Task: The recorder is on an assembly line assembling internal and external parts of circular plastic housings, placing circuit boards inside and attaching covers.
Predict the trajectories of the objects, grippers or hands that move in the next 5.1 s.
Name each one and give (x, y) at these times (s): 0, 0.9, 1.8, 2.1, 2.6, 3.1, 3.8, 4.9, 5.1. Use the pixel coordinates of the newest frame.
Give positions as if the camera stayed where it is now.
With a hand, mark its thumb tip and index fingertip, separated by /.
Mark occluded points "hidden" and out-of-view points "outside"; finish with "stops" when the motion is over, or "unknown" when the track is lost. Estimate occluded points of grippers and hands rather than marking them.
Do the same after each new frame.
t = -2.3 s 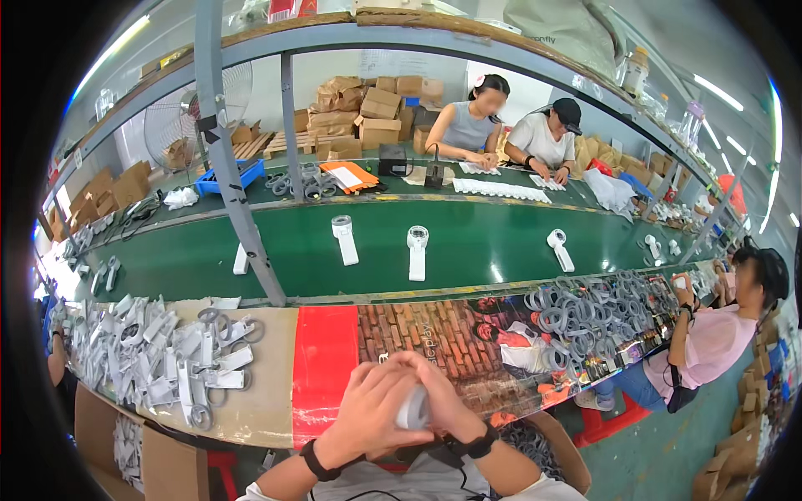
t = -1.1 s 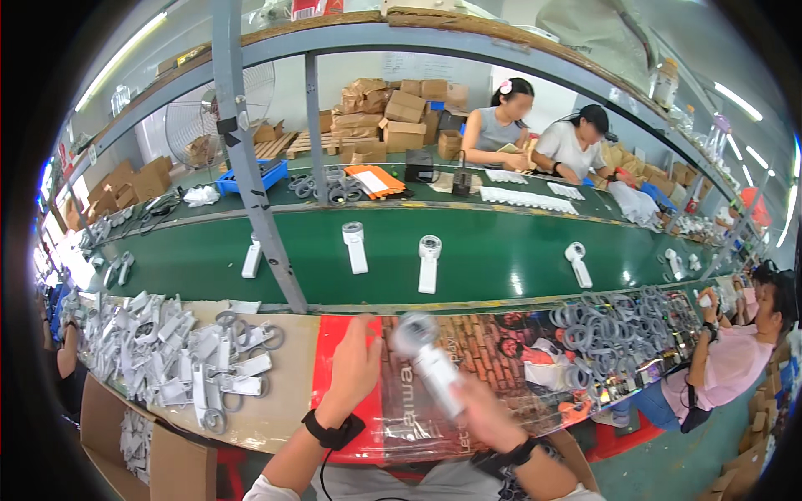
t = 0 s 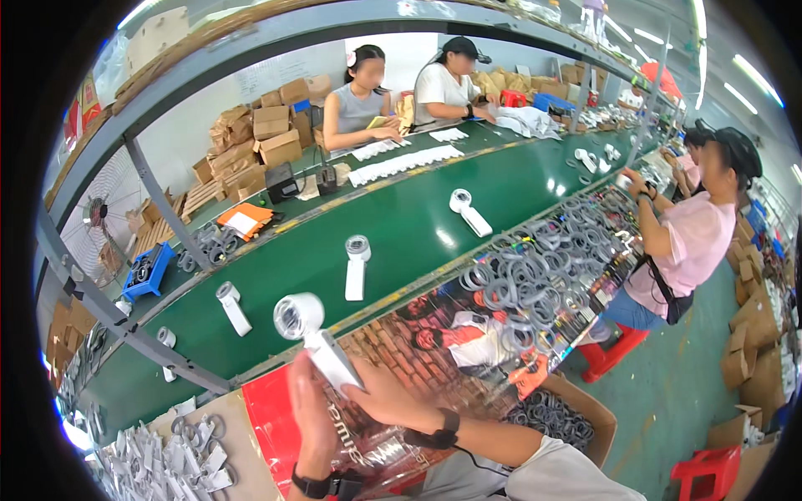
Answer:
white handheld fan body: (318, 343) (330, 479) outside outside outside outside outside outside outside
gray plastic ring cover: hidden (489, 304) hidden outside outside outside outside stops
left hand: (303, 367)/(293, 346) (349, 454)/(326, 414) outside outside outside/(340, 480) outside/(316, 464) outside/(319, 465) outside/(326, 467) outside/(323, 466)
right hand: (344, 390)/(339, 354) (491, 297)/(489, 287) unknown

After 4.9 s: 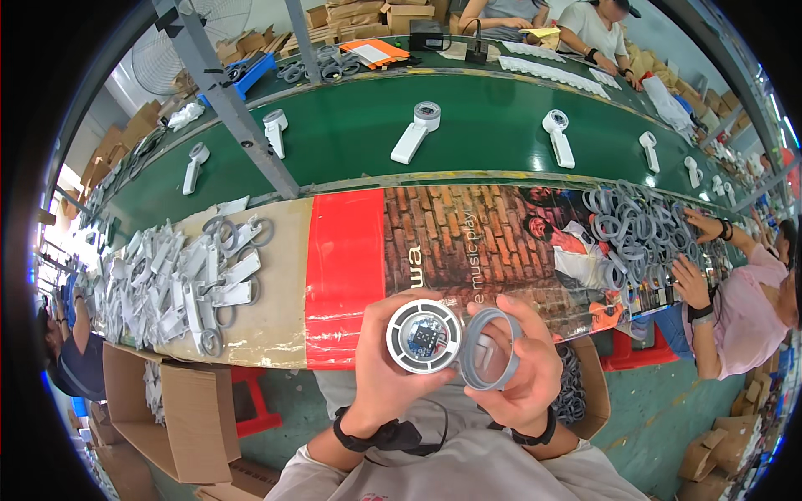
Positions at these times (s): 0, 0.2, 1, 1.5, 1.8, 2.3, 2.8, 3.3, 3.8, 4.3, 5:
white handheld fan body: (434, 342) (431, 342) (475, 353) (430, 322) (444, 246) (447, 117) stops
white handheld fan body: (559, 138) (559, 138) (559, 138) (559, 138) (559, 138) (559, 138) (479, 159) (453, 272) (468, 316) (519, 370) (433, 307)
gray plastic ring cover: (490, 349) (489, 352) (481, 348) (418, 259) (427, 207) (438, 99) stops
gray plastic ring cover: hidden hidden hidden hidden hidden hidden hidden hidden hidden (532, 284) (528, 304)
left hand: (462, 377)/(417, 302) (460, 375)/(415, 300) (474, 343)/(480, 297) (394, 245)/(413, 238) (386, 231)/(370, 207) (331, 346)/(324, 321) (349, 298)/(335, 256) (430, 256)/(410, 218) (463, 313)/(449, 264) (515, 376)/(534, 322) (448, 318)/(406, 248)
right hand: (459, 387)/(502, 343) (457, 392)/(503, 354) (469, 294)/(449, 277) (437, 346)/(429, 304) (460, 262)/(447, 252) (473, 143)/(486, 125) (488, 189)/(493, 167) (503, 311)/(504, 254) (626, 209)/(626, 204) (534, 290)/(520, 249) (535, 352)/(557, 256)

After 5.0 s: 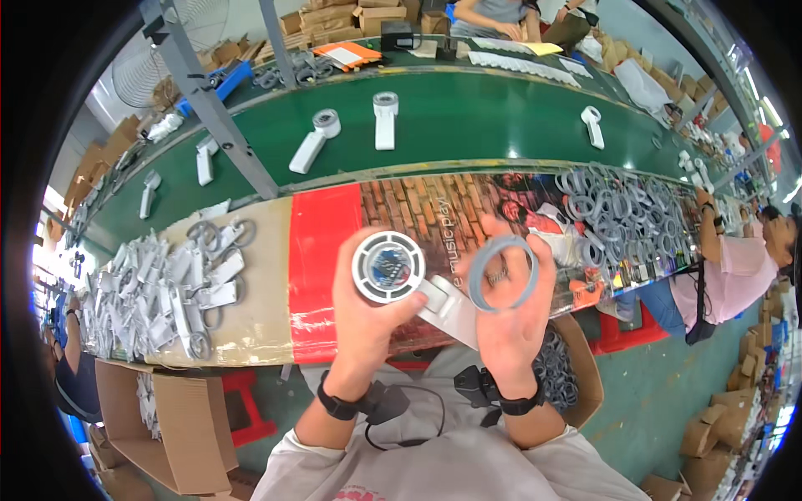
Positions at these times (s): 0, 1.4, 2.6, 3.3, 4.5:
white handheld fan body: (414, 288) (445, 277) (489, 245) (560, 338) (483, 368)
gray plastic ring cover: (503, 274) (510, 315) (440, 298) (497, 310) (472, 384)
left hand: (428, 297)/(384, 234) (457, 346)/(416, 259) (458, 316)/(421, 260) (481, 323)/(478, 268) (464, 424)/(444, 298)
right hand: (513, 317)/(528, 230) (475, 354)/(525, 319) (444, 340)/(451, 295) (478, 245)/(425, 255) (514, 399)/(460, 295)

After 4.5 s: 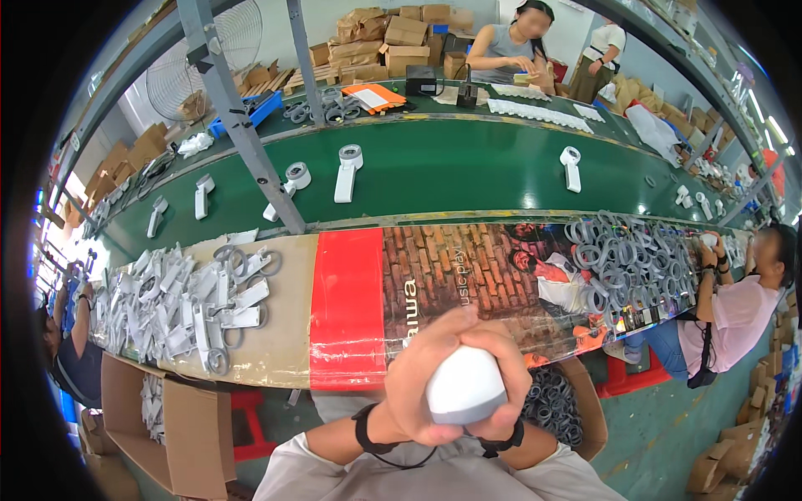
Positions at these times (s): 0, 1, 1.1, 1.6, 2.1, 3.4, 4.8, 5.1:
white handheld fan body: (462, 382) hidden hidden hidden (376, 297) hidden (365, 176) (365, 176)
white handheld fan body: (571, 168) (571, 168) (571, 168) (571, 168) (571, 168) hidden (368, 390) (375, 388)
gray plastic ring cover: (470, 410) hidden hidden hidden (357, 262) hidden (355, 159) (355, 159)
left hand: (461, 444)/(450, 337) (408, 227)/(429, 214) (401, 172)/(423, 161) (361, 200)/(382, 195) (326, 258)/(334, 240) (312, 294)/(296, 263) (373, 368)/(359, 326) (384, 378)/(369, 332)
right hand: (504, 423)/(465, 335) (426, 344)/(418, 318) (419, 334)/(416, 311) (422, 285)/(415, 265) (403, 319)/(390, 317) (522, 168)/(525, 170) (618, 274)/(621, 258) (617, 284)/(619, 277)

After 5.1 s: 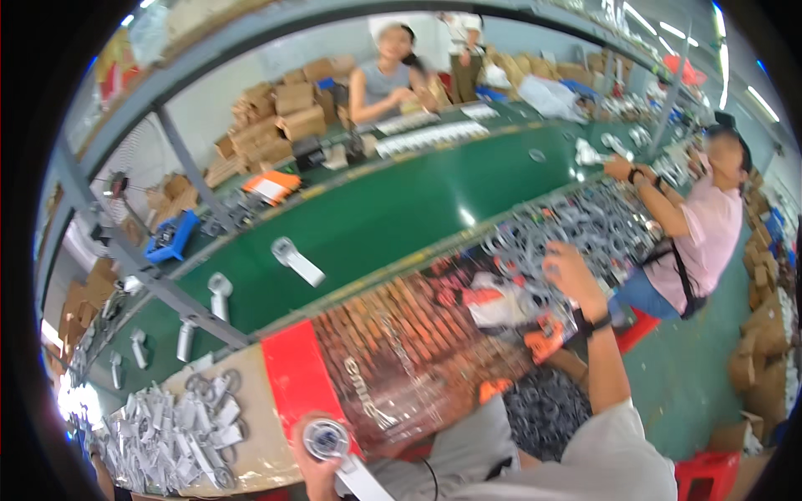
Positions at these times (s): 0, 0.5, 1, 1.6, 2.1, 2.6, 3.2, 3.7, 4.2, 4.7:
white handheld fan body: (347, 465) hidden hidden hidden (351, 439) (337, 433) (324, 440) (360, 439) (310, 436) (327, 269)
gray plastic ring cover: (549, 266) hidden hidden hidden (254, 453) (234, 461) (254, 465) (329, 457) (273, 408) (316, 254)
left hand: (343, 457)/(322, 420) (354, 461)/(321, 402) (212, 374)/(150, 312) (319, 422)/(282, 400) (339, 456)/(298, 405) (342, 451)/(294, 407) (352, 449)/(294, 410) (381, 435)/(353, 403) (280, 402)/(285, 381) (340, 427)/(319, 410)
right hand: (549, 276)/(548, 268) (371, 418)/(343, 401) (317, 412)/(306, 367) (336, 431)/(348, 379) (363, 459)/(355, 380) (352, 466)/(338, 408) (351, 465)/(337, 412) (356, 409)/(336, 387) (356, 448)/(342, 435) (339, 282)/(339, 277)

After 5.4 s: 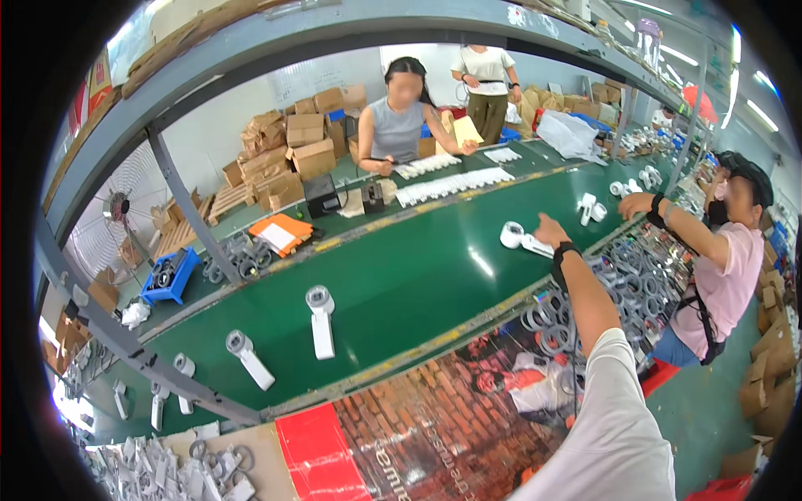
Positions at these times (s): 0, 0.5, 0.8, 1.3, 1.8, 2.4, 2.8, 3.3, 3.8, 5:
white handheld fan body: (525, 240) (468, 264) outside outside outside outside outside outside outside outside
gray plastic ring cover: hidden hidden hidden (546, 338) (498, 456) (499, 480) (500, 498) outside outside outside
left hand: outside outside (393, 495)/(339, 464) outside/(362, 496) outside/(470, 471) outside/(417, 469) outside/(416, 475) outside/(413, 495) outside outside/(407, 495)
right hand: (530, 236)/(534, 217) (485, 280)/(491, 265) outside/(422, 472) (554, 339)/(550, 329) (517, 451)/(509, 440) outside/(488, 467) outside/(513, 468) outside/(519, 493) outside outside

